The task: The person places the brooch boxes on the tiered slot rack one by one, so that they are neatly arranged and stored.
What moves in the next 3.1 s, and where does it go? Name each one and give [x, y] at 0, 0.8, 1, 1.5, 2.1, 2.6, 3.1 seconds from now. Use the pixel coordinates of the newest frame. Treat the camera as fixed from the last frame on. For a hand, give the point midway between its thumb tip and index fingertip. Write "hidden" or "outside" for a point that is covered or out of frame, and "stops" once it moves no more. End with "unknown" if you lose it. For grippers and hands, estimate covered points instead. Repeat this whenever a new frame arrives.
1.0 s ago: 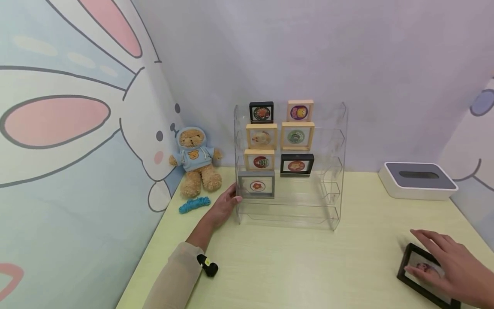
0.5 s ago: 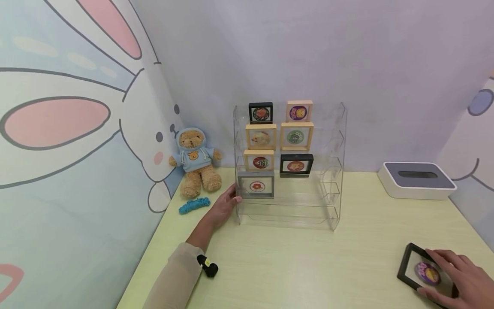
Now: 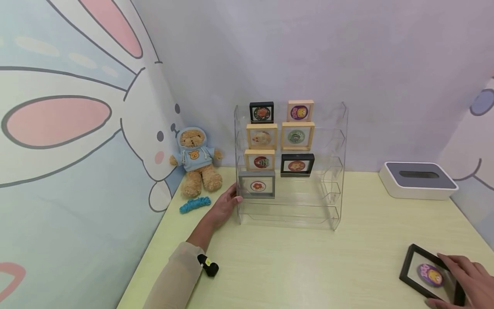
black brooch box with purple badge: [431, 276] [431, 260] [423, 246] [396, 208] [354, 184] [317, 181] [298, 182]
right hand: [440, 279] [438, 267] [433, 256] [410, 214] [364, 189] [324, 185] [307, 182]

